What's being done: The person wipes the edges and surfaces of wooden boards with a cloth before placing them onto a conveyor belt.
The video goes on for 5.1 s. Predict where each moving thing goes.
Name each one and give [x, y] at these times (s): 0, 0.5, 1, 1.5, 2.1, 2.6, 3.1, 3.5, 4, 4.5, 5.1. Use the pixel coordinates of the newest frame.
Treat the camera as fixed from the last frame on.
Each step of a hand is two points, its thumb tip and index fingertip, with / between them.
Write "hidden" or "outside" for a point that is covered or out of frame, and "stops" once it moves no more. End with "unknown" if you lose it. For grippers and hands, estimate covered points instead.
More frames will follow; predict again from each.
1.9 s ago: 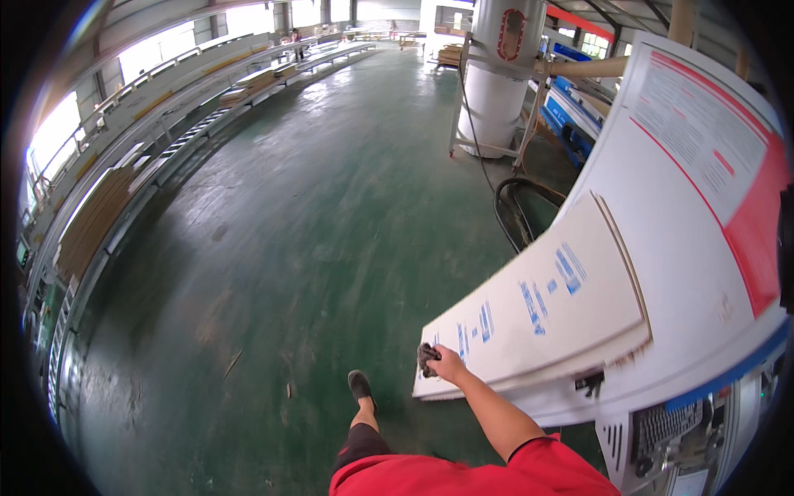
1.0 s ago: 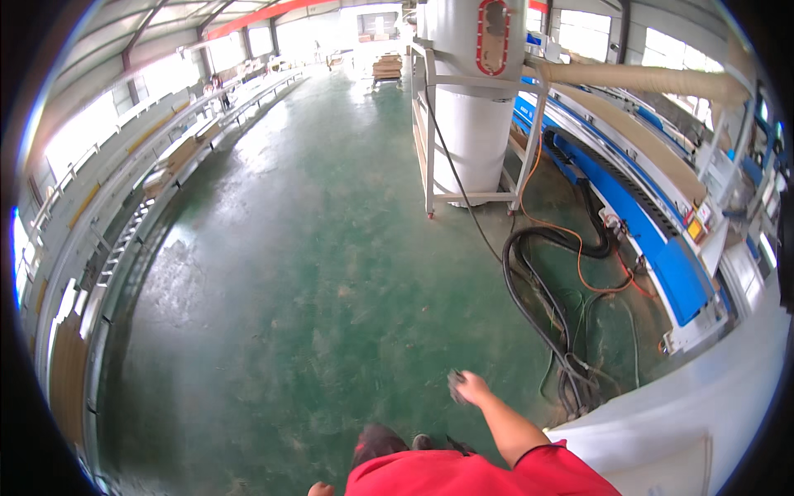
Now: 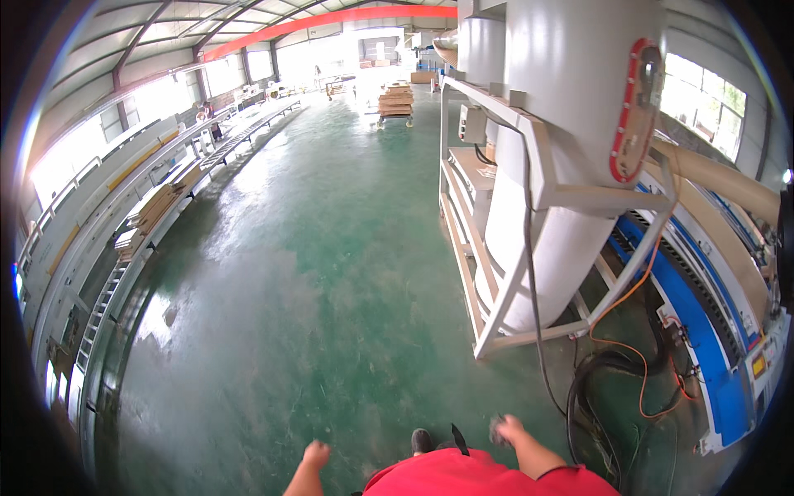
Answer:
dirty gray-brown cloth: [498, 430] [441, 216] [458, 153] [465, 164] [437, 138] [423, 127] [388, 150] [369, 174] [357, 189] [318, 194] [303, 274]
left hand: [335, 454]/[333, 457] [331, 409]/[329, 414] [343, 203]/[343, 205] [329, 246]/[328, 250] [384, 133]/[385, 136] [352, 172]/[350, 174] [399, 125]/[399, 127] [392, 149]/[391, 150] [408, 160]/[406, 161] [395, 204]/[397, 208] [439, 229]/[440, 228]
right hand: [504, 431]/[507, 429] [445, 219]/[445, 215] [459, 159]/[460, 154] [462, 167]/[467, 162] [416, 207]/[418, 210] [422, 126]/[424, 127] [388, 150]/[387, 152] [370, 172]/[372, 176] [355, 187]/[356, 191] [320, 194]/[318, 197] [301, 273]/[301, 280]

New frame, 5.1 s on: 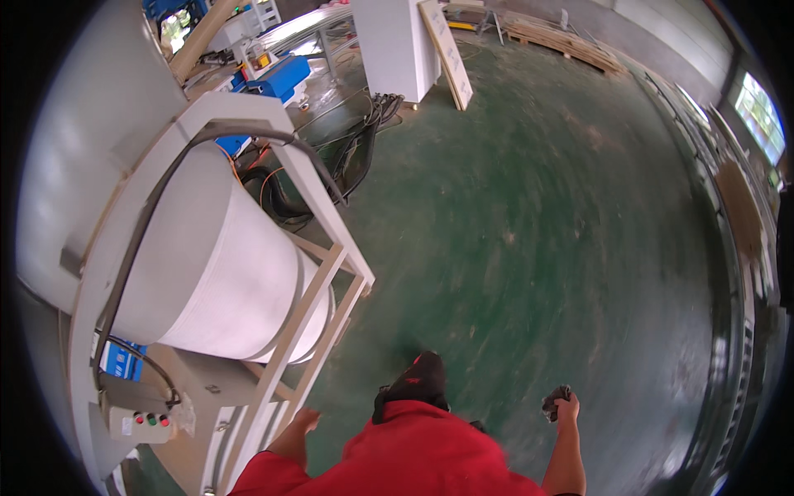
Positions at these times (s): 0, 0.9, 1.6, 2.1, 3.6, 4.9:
dirty gray-brown cloth: [555, 402] hidden [571, 115] [553, 71] [470, 15] [421, 2]
left hand: [314, 422]/[310, 423] [478, 140]/[472, 144] [499, 62]/[497, 65] [489, 69]/[486, 71] [459, 38]/[460, 40] [405, 13]/[405, 15]
right hand: [557, 402]/[559, 393] [562, 197]/[559, 195] [569, 113]/[570, 115] [551, 70]/[552, 72] [471, 15]/[470, 15] [421, 2]/[420, 3]

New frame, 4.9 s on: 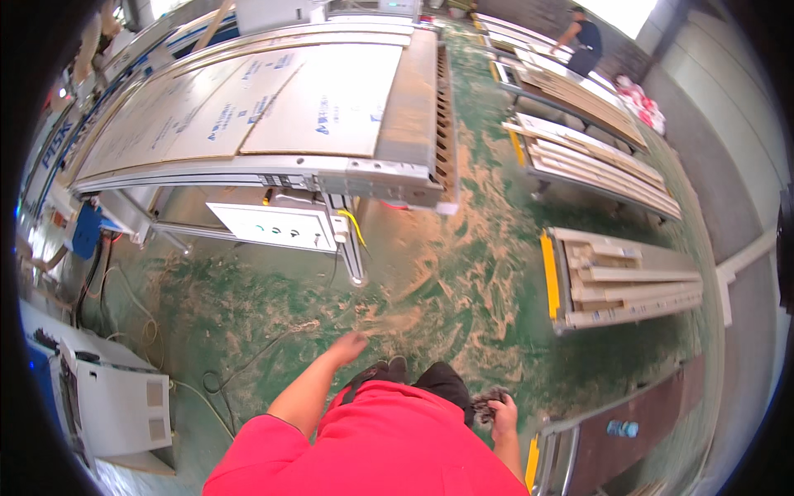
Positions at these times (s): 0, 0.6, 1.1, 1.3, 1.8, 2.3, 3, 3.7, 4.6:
dirty gray-brown cloth: [486, 404] [449, 169] [386, 154] [381, 159] [381, 157] [405, 146] [411, 158] [397, 226] [398, 187]
white wooden board with blue logos: [328, 99] [328, 99] [325, 84] [328, 88] [328, 84] [338, 84] [330, 87] [337, 121] [341, 133]
left hand: [364, 349]/[361, 348] [310, 220]/[311, 222] [249, 149]/[234, 149] [254, 148]/[241, 145] [264, 143]/[254, 145] [284, 144]/[272, 146] [275, 149]/[264, 153] [239, 213]/[233, 218] [328, 226]/[338, 229]
right hand: [491, 401]/[494, 392] [456, 167]/[446, 162] [388, 151]/[383, 150] [382, 155]/[381, 152] [385, 154]/[382, 153] [407, 142]/[407, 144] [414, 154]/[411, 155] [400, 224]/[403, 222] [410, 194]/[399, 178]

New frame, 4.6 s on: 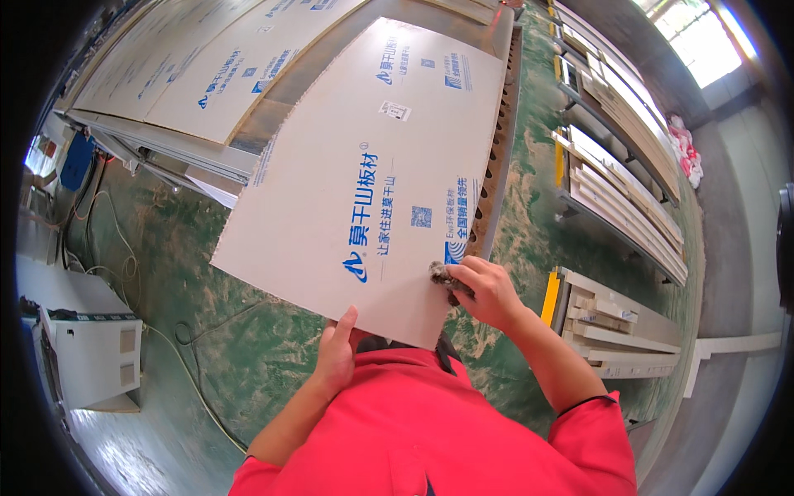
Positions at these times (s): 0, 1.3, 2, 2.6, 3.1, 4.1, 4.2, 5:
dirty gray-brown cloth: [447, 279] [481, 132] [512, 42] [413, 33] [368, 29] [316, 81] [317, 79] [360, 34]
white wooden board with blue logos: [387, 164] [475, 92] [387, 134] [429, 71] [401, 66] [417, 69] [418, 68] [389, 143]
left hand: [347, 308]/[357, 299] [331, 328]/[330, 317] [325, 343]/[325, 335] [333, 344]/[325, 361] [344, 345]/[337, 364] [335, 335]/[330, 354] [335, 335]/[331, 353] [333, 346]/[330, 359]
right hand: [459, 290]/[453, 271] [496, 131]/[488, 115] [514, 37]/[514, 33] [420, 33]/[421, 30] [376, 25]/[371, 21] [340, 76]/[331, 77] [342, 74]/[336, 74] [377, 28]/[368, 27]

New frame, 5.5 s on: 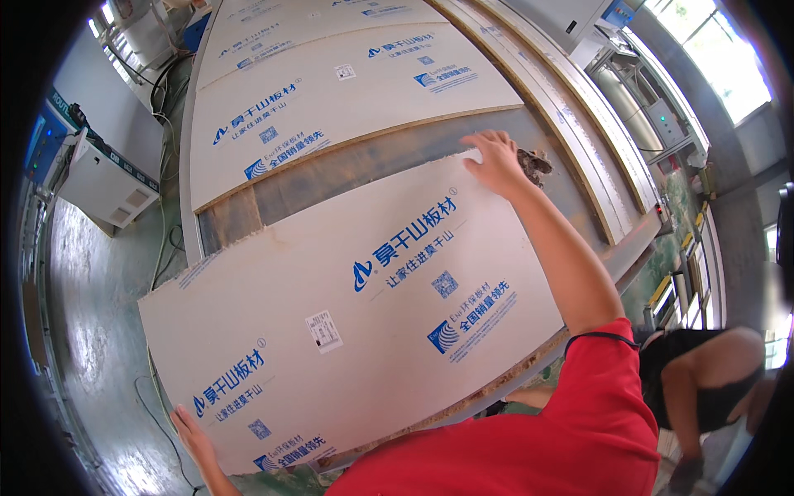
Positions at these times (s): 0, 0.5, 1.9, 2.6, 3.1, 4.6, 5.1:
dirty gray-brown cloth: [533, 165] [533, 165] [449, 144] [441, 144] [384, 173] [380, 179] [411, 167]
white wooden board with blue logos: [341, 322] [341, 328] [327, 328] [331, 328] [318, 334] [337, 323] [335, 324]
left hand: [179, 410]/[181, 407] [178, 412]/[181, 410] [187, 408]/[188, 409] [193, 400]/[198, 408] [192, 405]/[196, 407] [183, 407]/[188, 409] [183, 407]/[188, 409]
right hand: [471, 163]/[467, 142] [463, 132]/[466, 124] [453, 147]/[454, 142] [450, 147]/[448, 138] [390, 171]/[396, 163] [391, 187]/[384, 183] [434, 169]/[428, 165]

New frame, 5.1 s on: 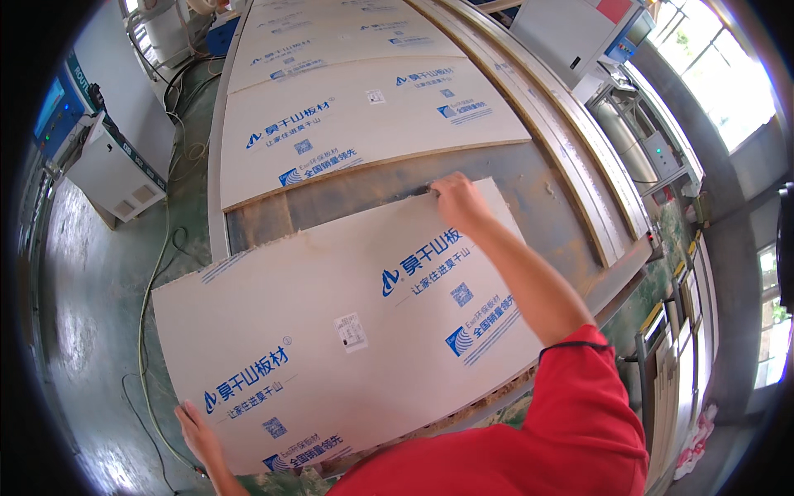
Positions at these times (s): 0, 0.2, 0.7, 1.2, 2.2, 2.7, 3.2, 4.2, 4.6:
dirty gray-brown cloth: [431, 190] [464, 178] [287, 231] [210, 261] [158, 285] [169, 362] [214, 475] [397, 405] [347, 444]
white wooden board with blue logos: [356, 329] [351, 334] [324, 344] [299, 345] [261, 358] [247, 375] [233, 429] [307, 360] [302, 384]
left hand: [186, 403]/[190, 406] [187, 406]/[189, 409] [195, 401]/[197, 409] [197, 400]/[200, 409] [198, 400]/[201, 409] [199, 441]/[213, 435] [202, 458]/[218, 448] [215, 458]/[218, 453] [219, 458]/[227, 459]
right hand: [452, 193]/[446, 189] [474, 183]/[469, 179] [293, 233]/[290, 221] [211, 263]/[211, 257] [161, 284]/[157, 280] [174, 363]/[166, 362] [226, 471]/[211, 473] [407, 410]/[396, 404] [353, 448]/[346, 441]

